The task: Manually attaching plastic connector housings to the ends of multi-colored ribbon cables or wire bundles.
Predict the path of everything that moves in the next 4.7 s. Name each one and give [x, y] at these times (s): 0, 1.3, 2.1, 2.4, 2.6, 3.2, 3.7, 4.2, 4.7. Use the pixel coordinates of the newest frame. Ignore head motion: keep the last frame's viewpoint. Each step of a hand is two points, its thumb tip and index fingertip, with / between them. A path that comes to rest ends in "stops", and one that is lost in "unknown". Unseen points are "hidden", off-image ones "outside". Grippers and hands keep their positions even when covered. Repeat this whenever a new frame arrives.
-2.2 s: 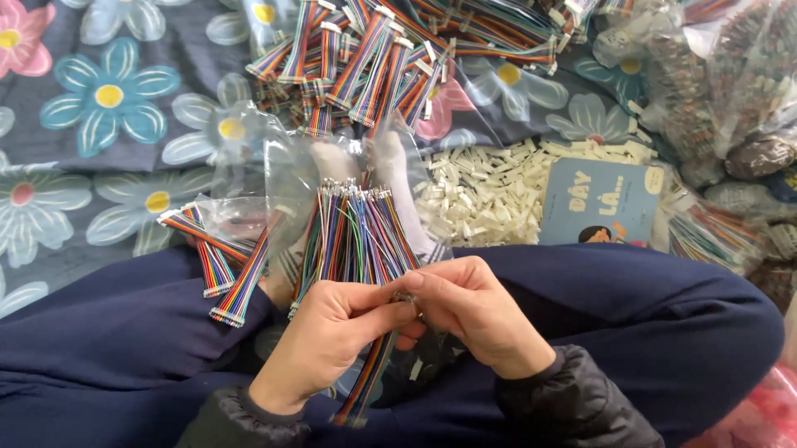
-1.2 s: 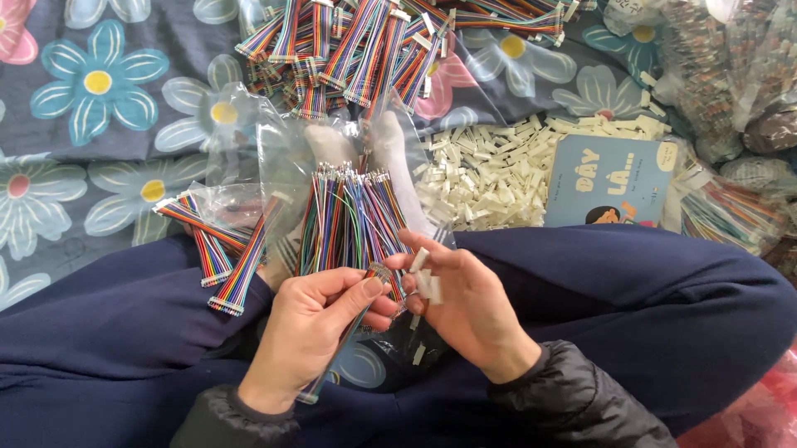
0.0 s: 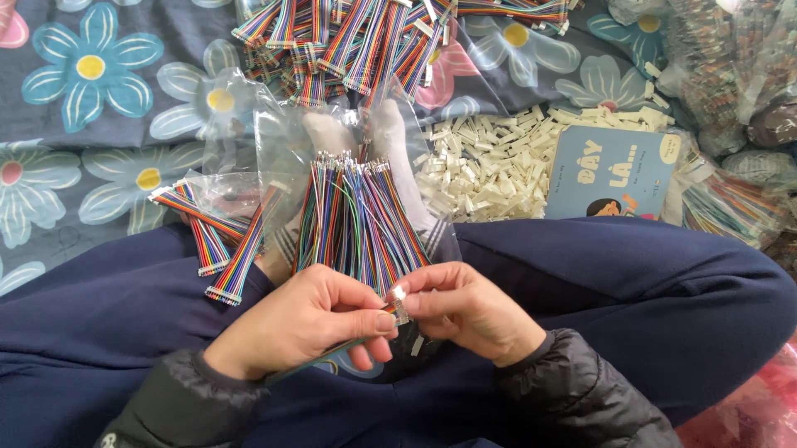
rainbow ribbon cable: [326, 352] [318, 347] [321, 342] [322, 344] [328, 342] [360, 315] [367, 312] [354, 306] [358, 308]
left hand: [387, 325]/[390, 342] [381, 322]/[376, 341] [377, 320]/[377, 330] [381, 325]/[378, 333] [379, 324]/[379, 331] [366, 323]/[373, 340] [367, 320]/[370, 348] [365, 319]/[362, 341] [372, 313]/[363, 331]
right hand: [411, 305]/[401, 296] [412, 308]/[401, 302] [403, 308]/[401, 304] [403, 311]/[400, 307] [400, 309]/[399, 305] [393, 306]/[392, 300] [386, 309]/[387, 303] [390, 297]/[389, 293] [395, 297]/[389, 293]

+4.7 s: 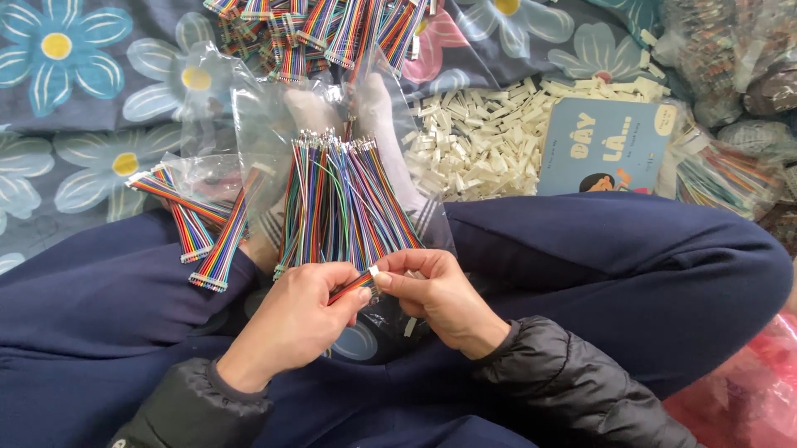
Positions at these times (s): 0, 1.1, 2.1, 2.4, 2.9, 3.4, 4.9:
rainbow ribbon cable: [345, 291] [346, 284] [327, 300] [343, 282] [206, 221] stops
white plastic connector housing: [375, 275] [377, 271] [376, 277] [374, 262] [310, 214] [240, 162] [240, 162]
left hand: [361, 297]/[352, 315] [365, 284]/[353, 298] [353, 284]/[341, 294] [338, 264]/[339, 266] [295, 242]/[283, 212] [419, 268]/[413, 248] [352, 229]/[376, 238]
right hand: [384, 281]/[379, 276] [386, 276]/[382, 272] [386, 279]/[385, 280] [395, 267]/[388, 273] [414, 291]/[430, 293] [423, 258]/[431, 261] [386, 312]/[390, 326]

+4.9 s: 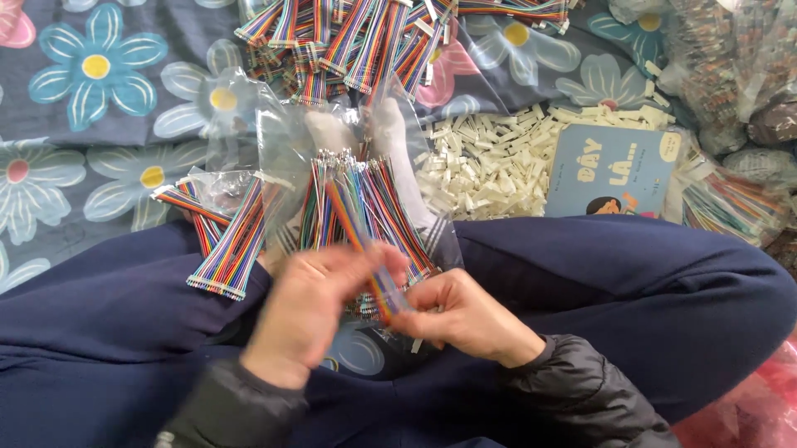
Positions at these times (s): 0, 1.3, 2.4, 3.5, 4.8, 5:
rainbow ribbon cable: [365, 249] [370, 338] [371, 344] [332, 341] [330, 352] [330, 352]
white plastic connector housing: hidden hidden hidden [399, 267] [405, 306] [403, 308]
left hand: [369, 244]/[390, 253] [405, 295]/[416, 295] [408, 287]/[419, 297] [373, 295]/[383, 308] [381, 332]/[381, 354] [384, 330]/[384, 353]
right hand: [398, 326]/[402, 340] [419, 265]/[406, 278] [413, 252]/[394, 269] [409, 275]/[388, 246] [414, 312]/[396, 303] [415, 312]/[393, 303]

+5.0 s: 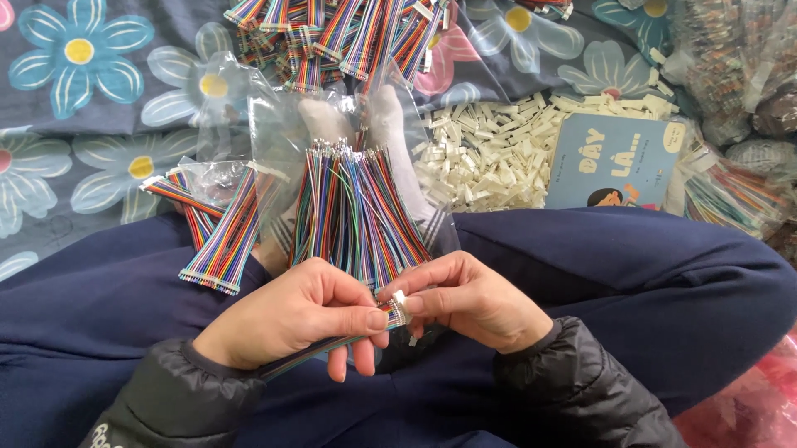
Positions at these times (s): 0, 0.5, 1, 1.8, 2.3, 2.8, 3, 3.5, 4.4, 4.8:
rainbow ribbon cable: [324, 347] [318, 347] [314, 340] [329, 327] [341, 321] [330, 290] [313, 286] [317, 279] [345, 292] [322, 308]
white plastic connector housing: [400, 302] [396, 299] [389, 296] [384, 291] [386, 291] [397, 269] [399, 270] [400, 267] [397, 275] [392, 273]
left hand: [380, 325]/[380, 348] [379, 322]/[376, 346] [373, 318]/[371, 335] [375, 312]/[379, 336] [367, 307]/[370, 339] [371, 295]/[359, 288] [371, 296]/[366, 289] [374, 296]/[370, 295] [374, 287]/[359, 293] [373, 290]/[359, 299]
right hand: [412, 307]/[390, 297] [405, 300]/[383, 290] [398, 303]/[385, 294] [384, 299]/[382, 288] [383, 296]/[383, 287] [400, 277]/[393, 270] [404, 274]/[397, 263] [405, 271]/[396, 259] [401, 279]/[390, 268] [397, 280]/[388, 268]

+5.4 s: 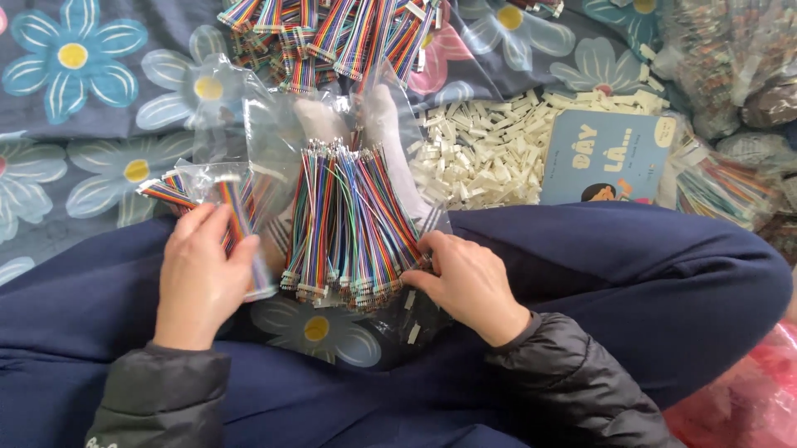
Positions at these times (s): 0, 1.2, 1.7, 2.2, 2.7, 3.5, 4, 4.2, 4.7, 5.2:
rainbow ribbon cable: hidden [373, 212] [354, 227] [362, 311] [369, 320] [344, 324] [334, 327] [332, 327] [331, 319] [334, 316]
white plastic connector housing: [227, 179] [241, 169] stops
left hand: [251, 242]/[224, 206] [397, 276]/[419, 263] [370, 235]/[389, 243] [388, 259]/[399, 270] [405, 283]/[416, 282] [386, 289]/[399, 295] [384, 300]/[390, 316] [384, 300]/[390, 318] [382, 302]/[380, 320] [379, 300]/[382, 318]
right hand: [408, 277]/[423, 255] [402, 286]/[406, 309] [397, 297]/[399, 314] [412, 250]/[392, 265] [405, 252]/[392, 264] [411, 280]/[392, 251] [418, 275]/[407, 273] [418, 278]/[404, 274] [415, 284]/[401, 279] [399, 287]/[397, 282]

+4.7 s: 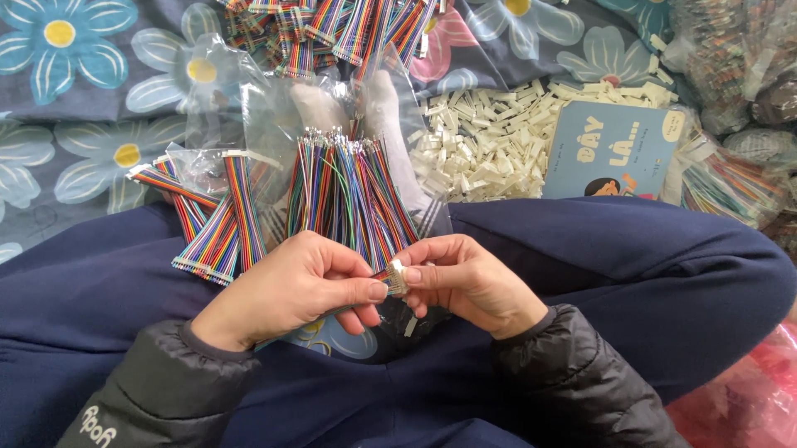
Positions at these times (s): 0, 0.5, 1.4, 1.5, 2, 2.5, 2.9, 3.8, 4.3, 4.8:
rainbow ribbon cable: [326, 311] [329, 308] [330, 303] [331, 301] [324, 290] [320, 292] [307, 296] [231, 222] stops
rainbow ribbon cable: hidden hidden hidden hidden hidden hidden hidden hidden [378, 214] [365, 205]
white plastic connector housing: [396, 271] [393, 270] [387, 271] [385, 270] [381, 265] [381, 265] [379, 265] [209, 158] stops
left hand: [379, 292]/[377, 311] [376, 290]/[379, 309] [372, 291]/[379, 319] [368, 293]/[373, 320] [367, 282]/[356, 316] [360, 279]/[346, 301] [364, 269]/[348, 288] [303, 226]/[302, 204] [384, 243]/[388, 260] [387, 265]/[409, 256]
right hand: [413, 274]/[399, 269] [397, 278]/[395, 272] [387, 282]/[387, 276] [389, 276]/[389, 272] [380, 271]/[381, 267] [387, 271]/[386, 270] [384, 269]/[384, 268] [379, 279]/[412, 265] [395, 266]/[413, 311] [387, 285]/[401, 307]

